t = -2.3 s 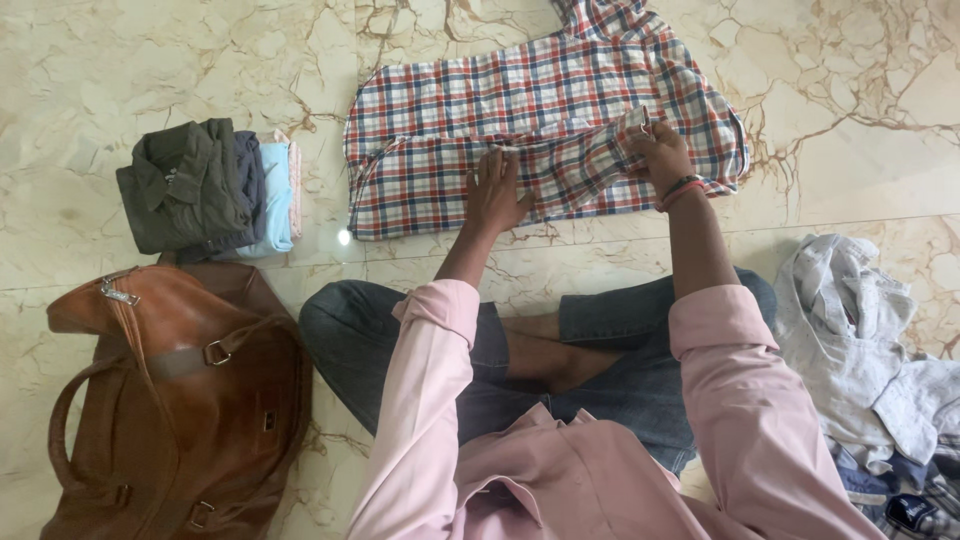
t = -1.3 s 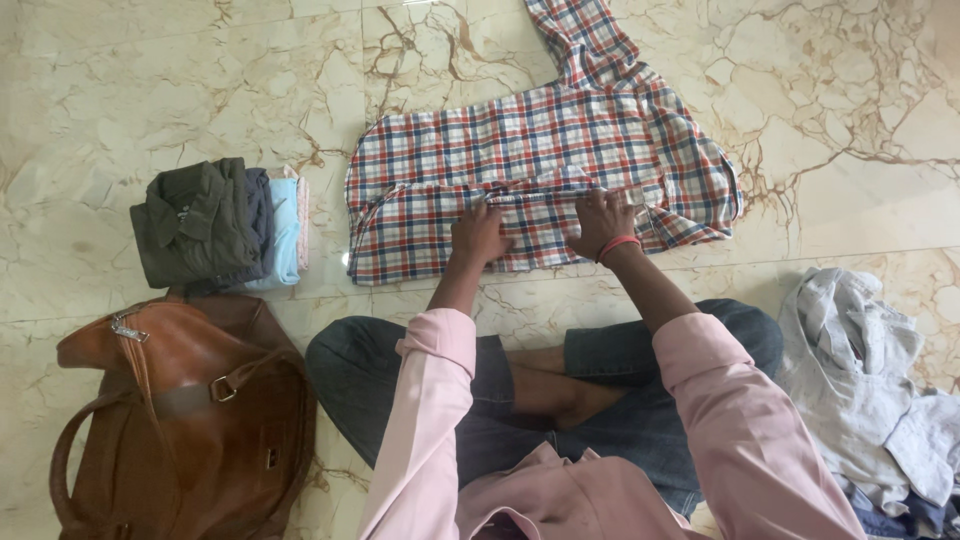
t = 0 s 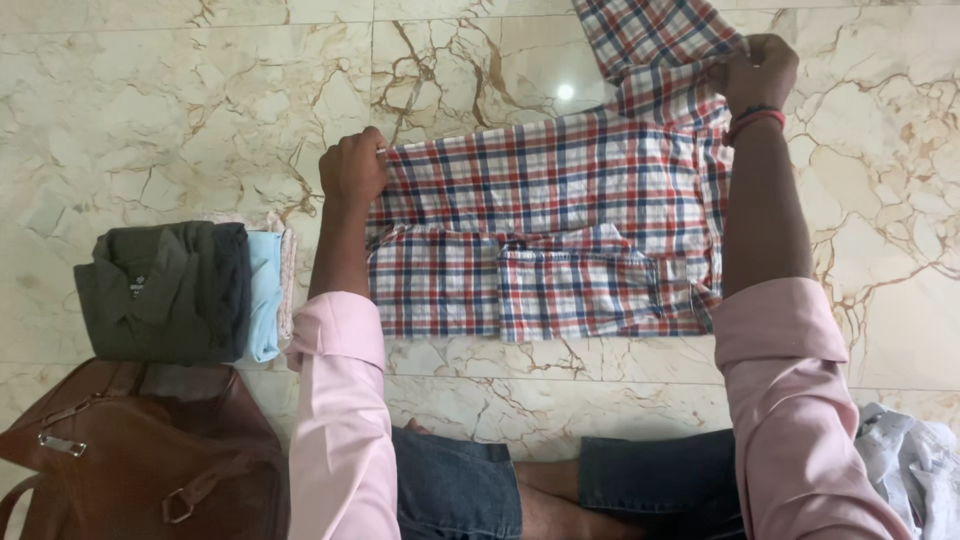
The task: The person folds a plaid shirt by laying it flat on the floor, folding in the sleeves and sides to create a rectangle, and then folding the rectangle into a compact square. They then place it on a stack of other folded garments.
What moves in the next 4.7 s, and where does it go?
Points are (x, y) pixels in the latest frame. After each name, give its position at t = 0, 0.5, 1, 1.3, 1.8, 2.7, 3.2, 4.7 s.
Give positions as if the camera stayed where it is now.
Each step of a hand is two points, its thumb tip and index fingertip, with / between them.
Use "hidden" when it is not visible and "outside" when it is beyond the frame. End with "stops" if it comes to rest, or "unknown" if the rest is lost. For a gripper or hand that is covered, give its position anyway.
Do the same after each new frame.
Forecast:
red, white and blue plaid shirt: (552, 210) (562, 267) (565, 289) (567, 299) (569, 307) (567, 301) (562, 302) (584, 378)
left hand: (381, 155)/(379, 145) (367, 237)/(363, 232) (404, 322)/(410, 319) (406, 327)/(406, 325) (487, 316)/(467, 262) (497, 314)/(434, 257) (492, 311)/(435, 254) (527, 533)/(537, 487)
right hand: (735, 52)/(733, 46) (799, 168)/(798, 161) (737, 336)/(734, 328) (721, 366)/(722, 363) (582, 305)/(601, 267) (689, 193)/(733, 173) (665, 215)/(656, 198) (595, 490)/(580, 466)

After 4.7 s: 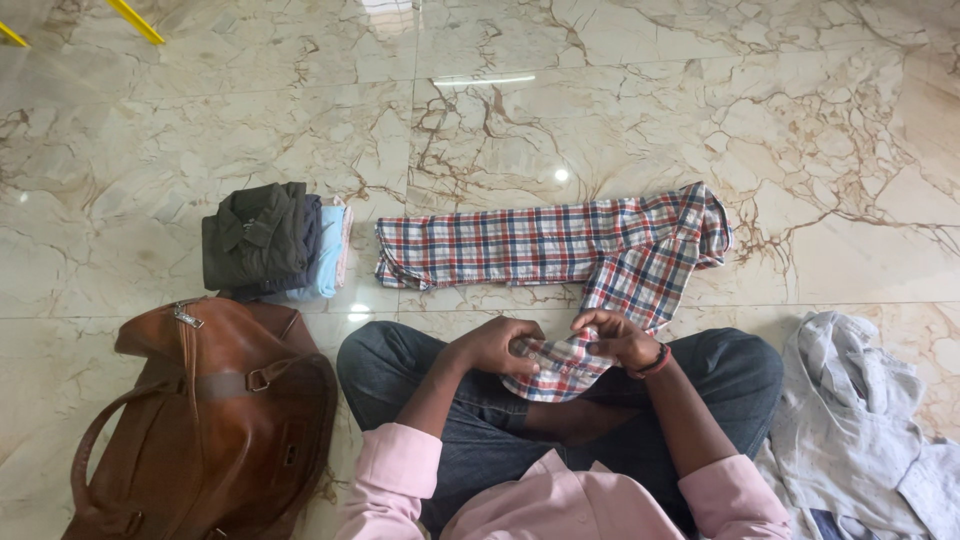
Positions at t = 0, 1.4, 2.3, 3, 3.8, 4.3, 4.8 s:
left hand: (534, 373)/(540, 347) (540, 356)/(545, 324) (540, 351)/(543, 329) (539, 353)/(532, 344) (543, 342)/(534, 334) (536, 335)/(534, 331) (530, 336)/(526, 337)
right hand: (590, 351)/(576, 329) (559, 354)/(551, 348) (547, 355)/(554, 342) (574, 323)/(574, 334) (557, 343)/(563, 336) stops

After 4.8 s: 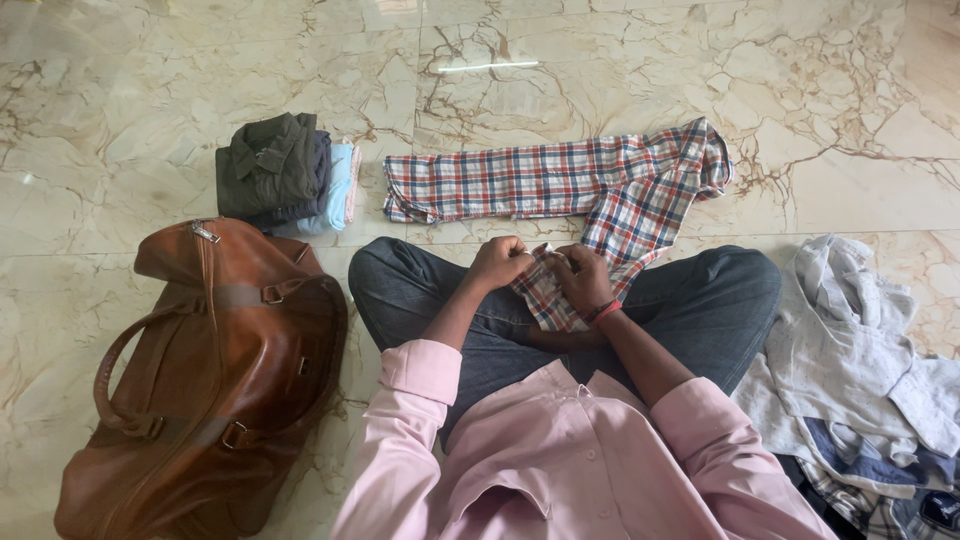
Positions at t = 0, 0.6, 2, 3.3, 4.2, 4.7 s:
left hand: (528, 255)/(524, 257) (544, 257)/(546, 245) (544, 261)/(551, 254) (539, 257)/(539, 248) (541, 258)/(548, 251) (546, 257)/(545, 255)

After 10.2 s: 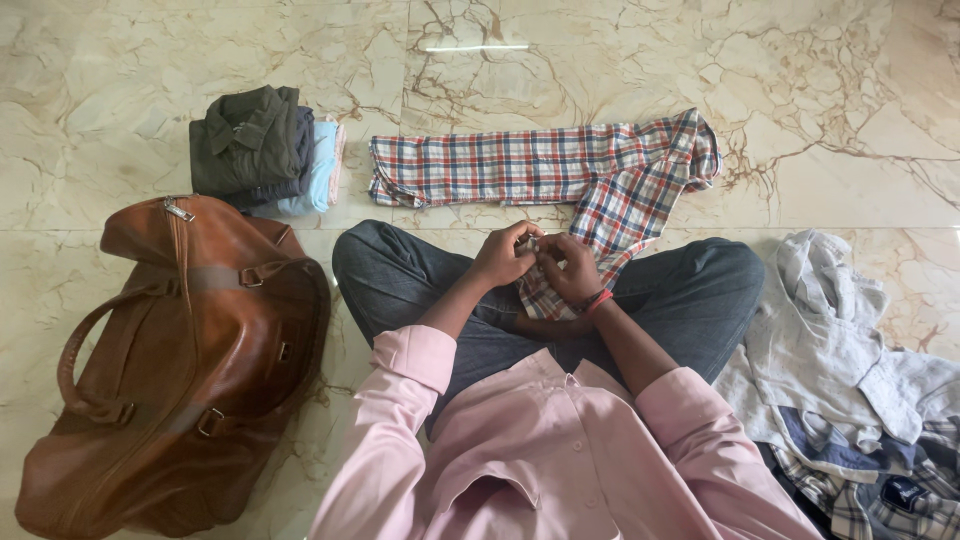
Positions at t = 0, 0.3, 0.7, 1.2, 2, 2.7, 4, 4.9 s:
red, white and blue plaid shirt: (555, 168) (556, 167) (551, 168) (553, 168) (556, 169) (558, 168) (562, 165) (548, 138)
left hand: (533, 253)/(540, 234) (530, 254)/(541, 239) (534, 255)/(543, 237) (532, 254)/(539, 239) (536, 252)/(534, 253) (540, 245)/(536, 241) (521, 256)/(510, 243) (388, 73)/(386, 79)
right hand: (540, 254)/(541, 244) (539, 261)/(540, 246) (541, 257)/(541, 245) (541, 258)/(537, 249) (546, 254)/(543, 245) (541, 256)/(551, 228) (596, 277)/(591, 253) (644, 173)/(641, 155)

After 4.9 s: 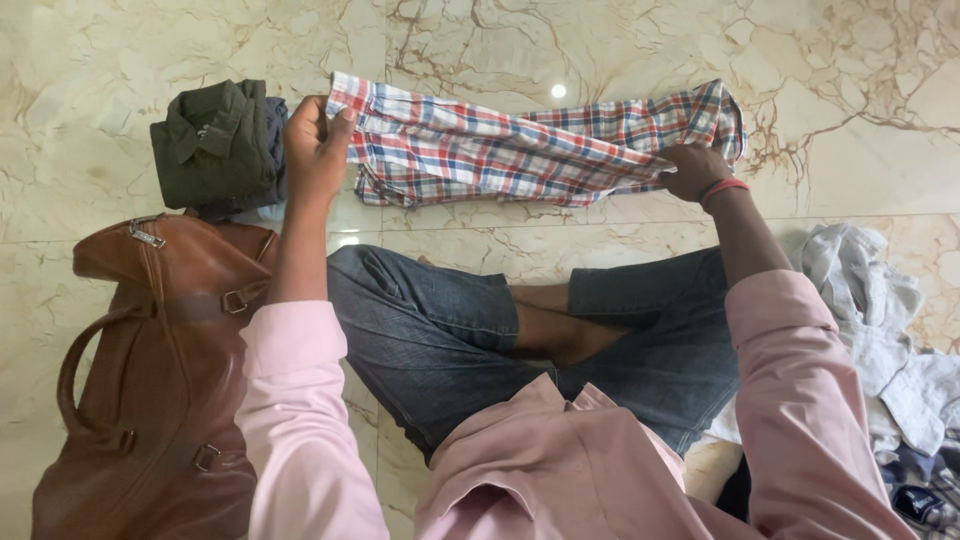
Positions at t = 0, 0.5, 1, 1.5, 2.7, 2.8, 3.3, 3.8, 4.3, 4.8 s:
red, white and blue plaid shirt: (549, 154) (552, 139) (552, 137) (558, 136) (557, 130) (558, 127) (552, 139) (557, 143) (546, 88) (556, 50)
left hand: (352, 111)/(351, 114) (343, 113)/(331, 116) (345, 126)/(331, 124) (347, 137)/(333, 131) (362, 103)/(355, 110) (388, 92)/(385, 95) (621, 93)/(598, 80) (501, 179)/(497, 136) (527, 160)/(507, 133) (540, 165)/(539, 146)
right hand: (661, 175)/(658, 152) (675, 96)/(671, 100) (615, 115)/(656, 85) (611, 111)/(650, 73) (513, 173)/(522, 138) (521, 166)/(531, 133) (691, 95)/(706, 82) (566, 175)/(584, 150) (566, 114)/(567, 72) (523, 99)/(541, 61)

